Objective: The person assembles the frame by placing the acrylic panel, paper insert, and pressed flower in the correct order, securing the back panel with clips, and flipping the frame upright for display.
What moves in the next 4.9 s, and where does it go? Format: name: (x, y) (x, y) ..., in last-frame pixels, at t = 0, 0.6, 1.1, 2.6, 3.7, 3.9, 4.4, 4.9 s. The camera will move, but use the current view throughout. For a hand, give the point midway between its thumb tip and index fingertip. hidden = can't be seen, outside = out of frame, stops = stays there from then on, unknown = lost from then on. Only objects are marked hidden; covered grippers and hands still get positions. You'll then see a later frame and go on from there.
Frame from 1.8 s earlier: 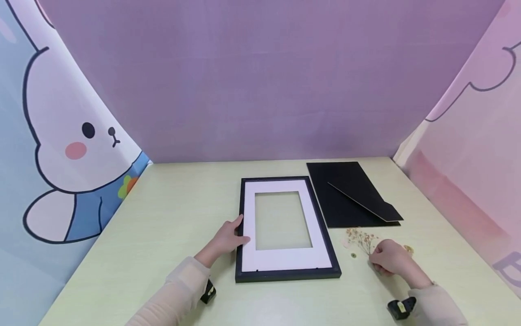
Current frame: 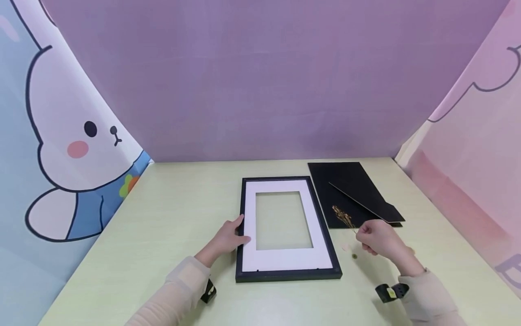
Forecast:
branched dried sprig with small orange flowers: (346, 219) (313, 210) (289, 217) (287, 227) (291, 226) stops
right hand: (360, 239) (324, 226) (304, 232) (302, 239) (305, 238) (306, 239) (306, 238) (312, 235)

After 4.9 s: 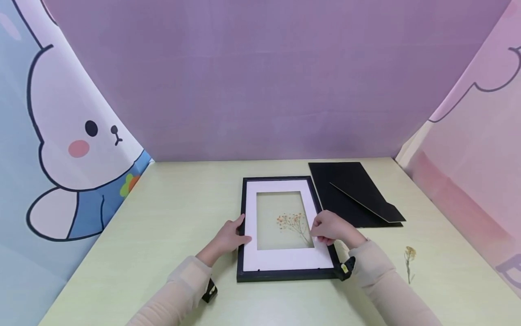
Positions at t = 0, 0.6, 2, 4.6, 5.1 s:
yellow pressed flower with stem: (409, 261) (409, 261) (409, 261) (401, 256) (398, 254)
right hand: (313, 235) (328, 231) (399, 249) (407, 266) (407, 263)

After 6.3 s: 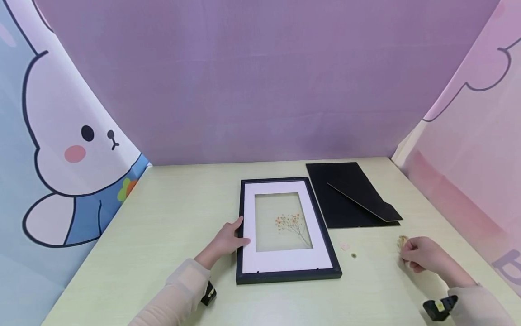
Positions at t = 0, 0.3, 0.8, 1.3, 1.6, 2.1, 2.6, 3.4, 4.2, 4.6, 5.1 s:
yellow pressed flower with stem: (403, 249) (399, 242) (391, 232) (381, 225) (371, 219) (351, 213) (328, 207) (287, 212) (268, 219) (262, 223) (262, 224)
right hand: (403, 257) (401, 249) (388, 240) (377, 235) (365, 230) (345, 226) (321, 222) (283, 225) (263, 234) (257, 237) (257, 239)

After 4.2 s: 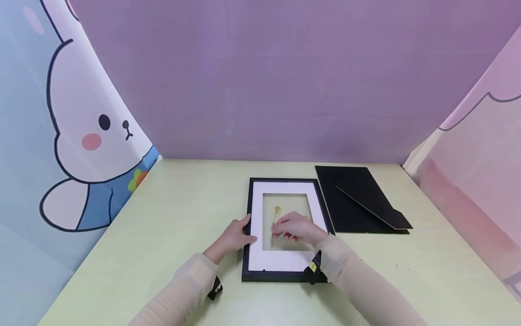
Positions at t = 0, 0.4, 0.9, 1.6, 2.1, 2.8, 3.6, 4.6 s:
yellow pressed flower with stem: (275, 218) (269, 222) (269, 223) (268, 229) stops
right hand: (270, 233) (264, 236) (264, 237) (265, 239) (271, 233) (293, 225) (321, 217) (350, 223)

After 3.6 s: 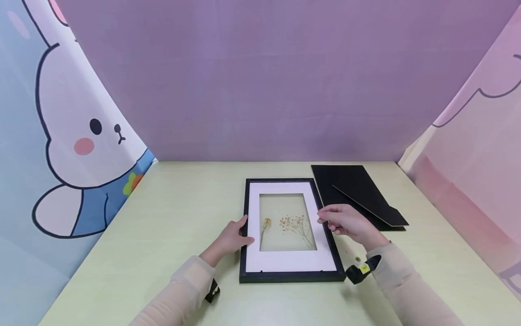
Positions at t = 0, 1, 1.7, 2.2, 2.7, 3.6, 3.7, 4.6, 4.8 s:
small pale pink petal: (349, 250) (349, 250) (349, 250) (349, 250) (349, 250) (349, 244) (349, 244) (334, 230) (327, 229)
right hand: (317, 216) (347, 222) (352, 236) (351, 247) (351, 251) (352, 246) (352, 244) (335, 231) (329, 229)

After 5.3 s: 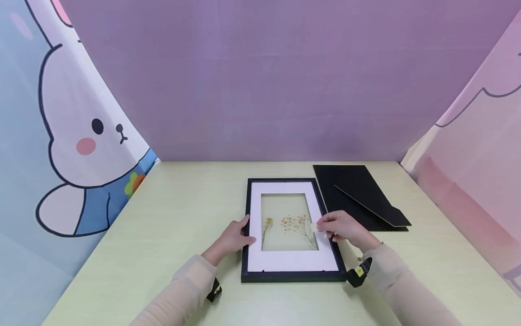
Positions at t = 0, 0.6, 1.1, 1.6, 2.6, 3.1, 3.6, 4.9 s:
small pale pink petal: (314, 227) (303, 237) (302, 243) stops
right hand: (317, 228) (304, 237) (302, 242) (302, 242) (309, 235) (324, 232) (335, 233) (355, 245)

